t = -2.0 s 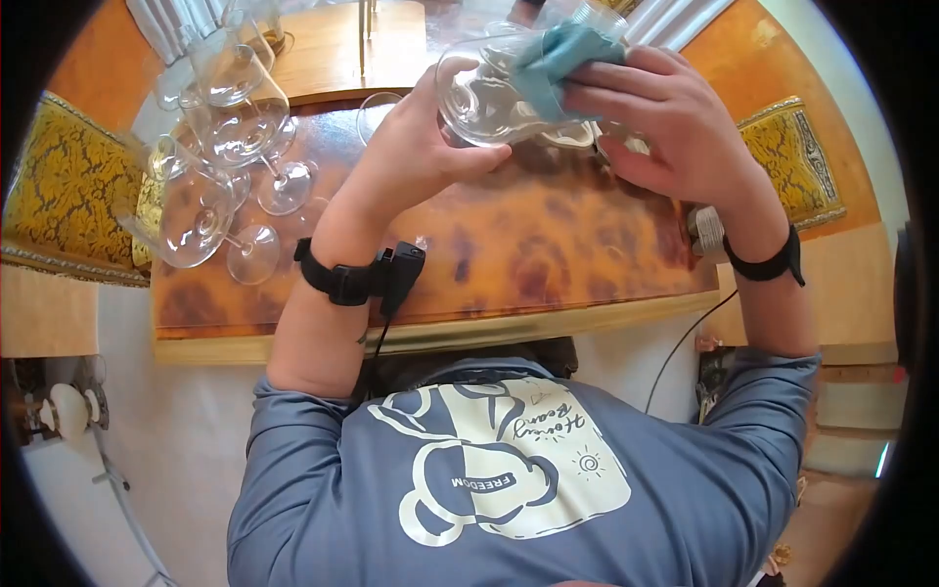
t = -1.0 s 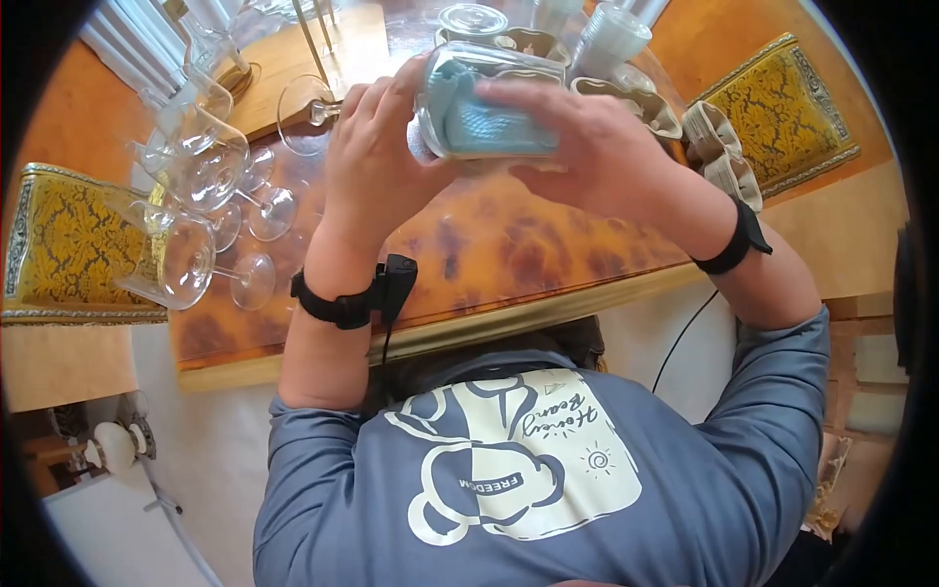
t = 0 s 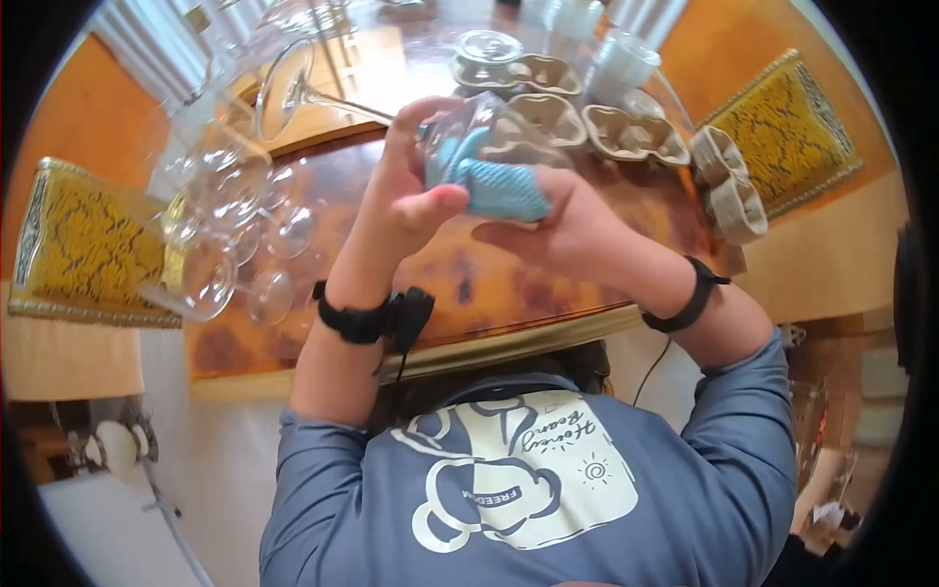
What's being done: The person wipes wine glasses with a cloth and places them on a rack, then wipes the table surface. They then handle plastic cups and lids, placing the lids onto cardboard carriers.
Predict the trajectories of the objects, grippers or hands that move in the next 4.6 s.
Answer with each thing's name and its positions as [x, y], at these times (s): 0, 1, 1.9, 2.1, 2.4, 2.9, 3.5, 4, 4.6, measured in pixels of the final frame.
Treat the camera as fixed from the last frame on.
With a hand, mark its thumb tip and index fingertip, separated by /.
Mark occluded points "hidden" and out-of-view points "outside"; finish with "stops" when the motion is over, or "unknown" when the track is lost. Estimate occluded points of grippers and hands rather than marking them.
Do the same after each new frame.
clear wine glass: [467, 144] [488, 140] [478, 2] [471, 4] [495, 13] [490, 13] [465, 100] [478, 124] [488, 159]
light blue cloth: [491, 179] [508, 166] [501, 44] [509, 34] [518, 53] [514, 45] [509, 139] [500, 146] [509, 194]
left hand: [462, 190]/[454, 99] [489, 178]/[466, 68] outside [530, 22]/outside [591, 63]/outside [544, 40]/outside [547, 203]/outside [368, 150]/[398, 36] [541, 281]/[498, 33]
right hand: [485, 239]/[467, 204] [521, 207]/[499, 163] [501, 79]/[482, 44] [514, 89]/[488, 51] [524, 91]/[498, 51] [525, 78]/[506, 37] [516, 196]/[479, 146] [509, 174]/[491, 142] [526, 276]/[478, 212]

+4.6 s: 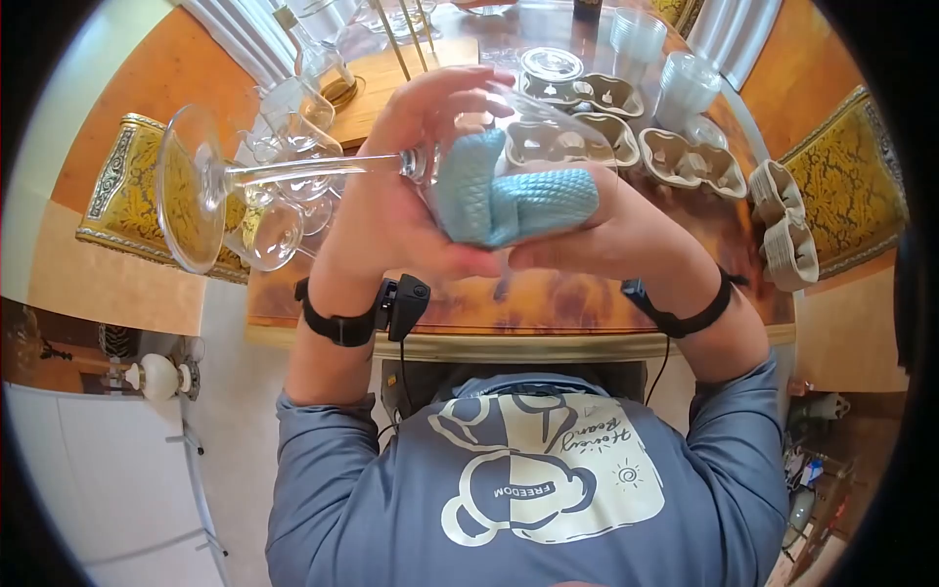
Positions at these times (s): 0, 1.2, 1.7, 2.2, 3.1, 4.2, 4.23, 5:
clear wine glass: [477, 164] [463, 186] [462, 144] [454, 179] [450, 173] [464, 219] [459, 214] [485, 191]
light blue cloth: [506, 195] [497, 215] [512, 184] [491, 208] [482, 203] [496, 247] [497, 235] [522, 218]
left hand: [497, 262]/[482, 63] [495, 273]/[463, 77] [511, 273]/[443, 51] [470, 228]/[441, 109] [476, 244]/[430, 104] [490, 310]/[462, 118] [496, 318]/[456, 113] [516, 272]/[479, 106]
right hand: [514, 267]/[479, 208] [511, 273]/[480, 234] [518, 222]/[483, 180] [506, 218]/[469, 187] [496, 246]/[469, 206] [518, 317]/[485, 274] [514, 302]/[484, 261] [536, 296]/[504, 247]

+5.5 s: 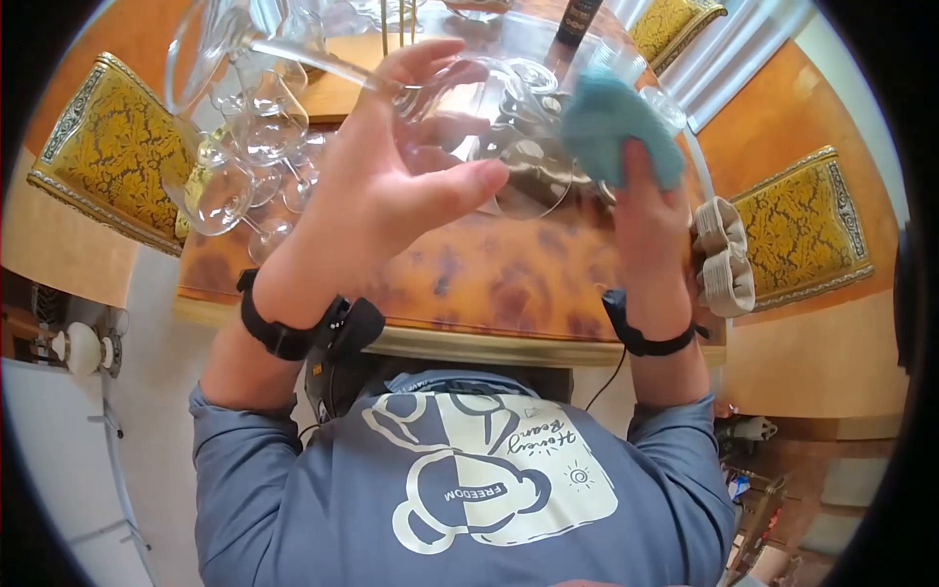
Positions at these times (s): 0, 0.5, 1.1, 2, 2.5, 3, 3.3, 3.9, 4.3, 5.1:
clear wine glass: [462, 120] [476, 167] [522, 231] [499, 230] [500, 230] [482, 244] [478, 264] [502, 237] [483, 258] [462, 250]
light blue cloth: [616, 129] [511, 116] [512, 110] [550, 139] [547, 134] [556, 182] [569, 191] [561, 151] [542, 156] [635, 167]
left hand: [503, 165]/[458, 52] [499, 213]/[462, 126] [523, 316]/[532, 174] [500, 283]/[478, 151] [465, 258]/[466, 142] [474, 303]/[460, 167] [400, 256]/[502, 210] [463, 309]/[476, 176] [441, 290]/[468, 196] [460, 304]/[443, 197]
right hand: [623, 146]/[604, 124] [514, 158]/[506, 116] [503, 97]/[476, 83] [555, 133]/[532, 108] [552, 125]/[537, 107] [568, 203]/[534, 149] [598, 210]/[537, 132] [549, 146]/[534, 122] [519, 168]/[503, 150] [582, 171]/[596, 140]

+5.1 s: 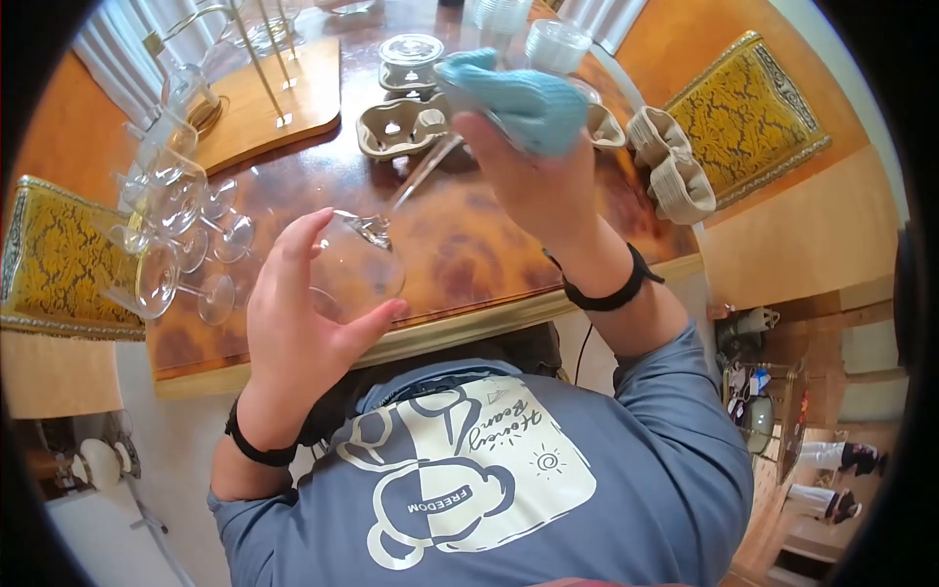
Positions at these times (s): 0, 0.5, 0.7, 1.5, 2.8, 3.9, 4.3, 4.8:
clear wine glass: [361, 252] [405, 258] [401, 248] [375, 243] [369, 287] [400, 272] [384, 282] [367, 259]
light blue cloth: [516, 100] [537, 71] [579, 68] [574, 29] [479, 136] [483, 73] [482, 47] [455, 17]
left hand: [387, 303]/[328, 206] [411, 333]/[370, 204] [389, 316]/[342, 184] [270, 227]/[399, 196] [363, 363]/[330, 226] [386, 311]/[393, 213] [306, 259]/[406, 225] [277, 252]/[394, 196]
right hand: [458, 125]/[462, 87] [463, 98]/[484, 56] [476, 68]/[515, 39] [508, 22]/outside [494, 78]/[454, 130] [449, 98]/[475, 66] [461, 83]/[493, 51] [439, 55]/[453, 9]

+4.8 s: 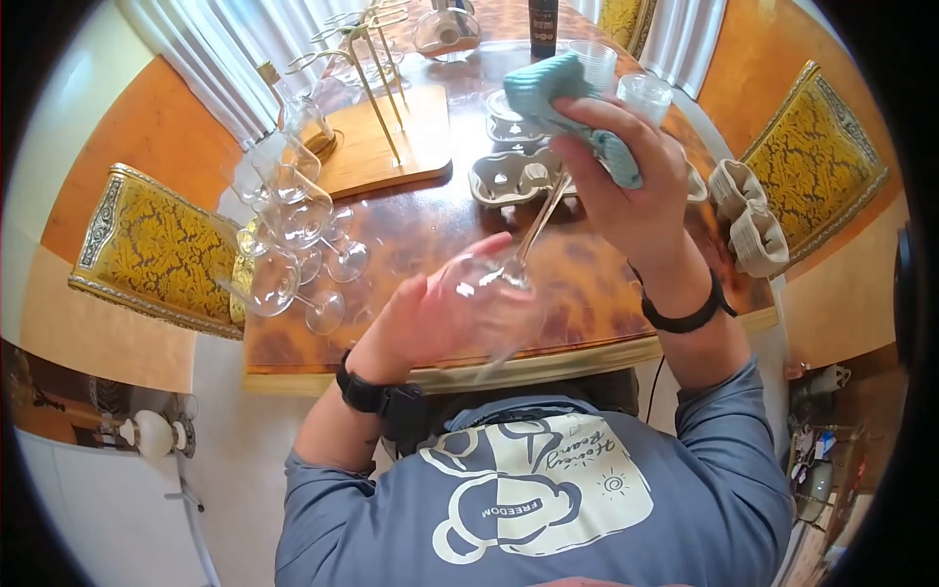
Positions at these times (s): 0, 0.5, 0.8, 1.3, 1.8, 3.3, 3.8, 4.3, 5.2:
clear wine glass: [493, 291] [494, 329] [507, 312] [491, 296] [488, 341] [452, 279] [469, 244] [452, 206] [502, 100]
light blue cloth: [565, 106] [571, 121] [595, 152] [611, 172] [557, 231] [478, 234] [492, 202] [488, 247] [561, 108]
left hand: [422, 276]/[510, 242] [403, 285]/[512, 256] [509, 356]/[486, 231] [498, 341]/[458, 231] [486, 389]/[495, 290] [454, 296]/[434, 241] [469, 252]/[463, 218] [412, 212]/[464, 185] [456, 87]/[433, 60]
right hand: [555, 136]/[564, 100] [558, 162]/[576, 131] [570, 172]/[604, 163] [579, 185]/[617, 181] [580, 156]/[540, 180] [495, 262]/[469, 251] [512, 221]/[505, 190] [486, 279]/[491, 255] [511, 134]/[558, 70]

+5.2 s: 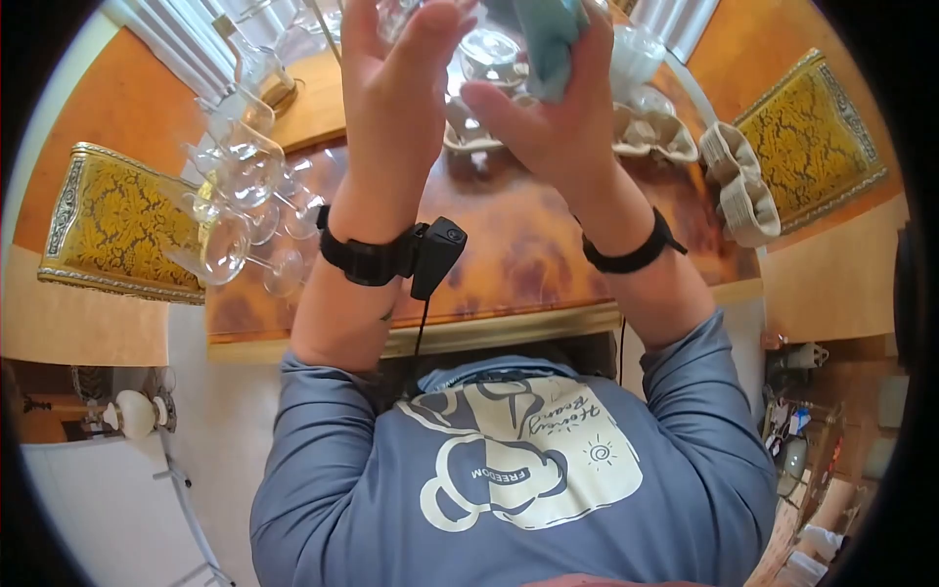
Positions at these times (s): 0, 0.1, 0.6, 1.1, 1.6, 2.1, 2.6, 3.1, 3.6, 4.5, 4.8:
clear wine glass: [469, 26] [466, 19] outside [432, 9] [425, 5] outside outside outside outside hidden hidden
light blue cloth: [543, 37] [510, 13] outside [496, 25] outside outside outside outside outside [287, 94] [281, 155]
left hand: [406, 4]/outside [386, 20]/outside [419, 13]/outside [447, 11]/outside [448, 29]/outside [365, 95]/[379, 86] [348, 109]/[361, 104] [361, 111]/[374, 110] [365, 111]/[382, 111] [439, 207]/[464, 206] [419, 291]/[437, 284]
right hand: [480, 65]/outside [476, 59]/[499, 2] [424, 64]/outside outside outside outside outside outside outside [268, 111]/[238, 96] [253, 163]/[246, 150]

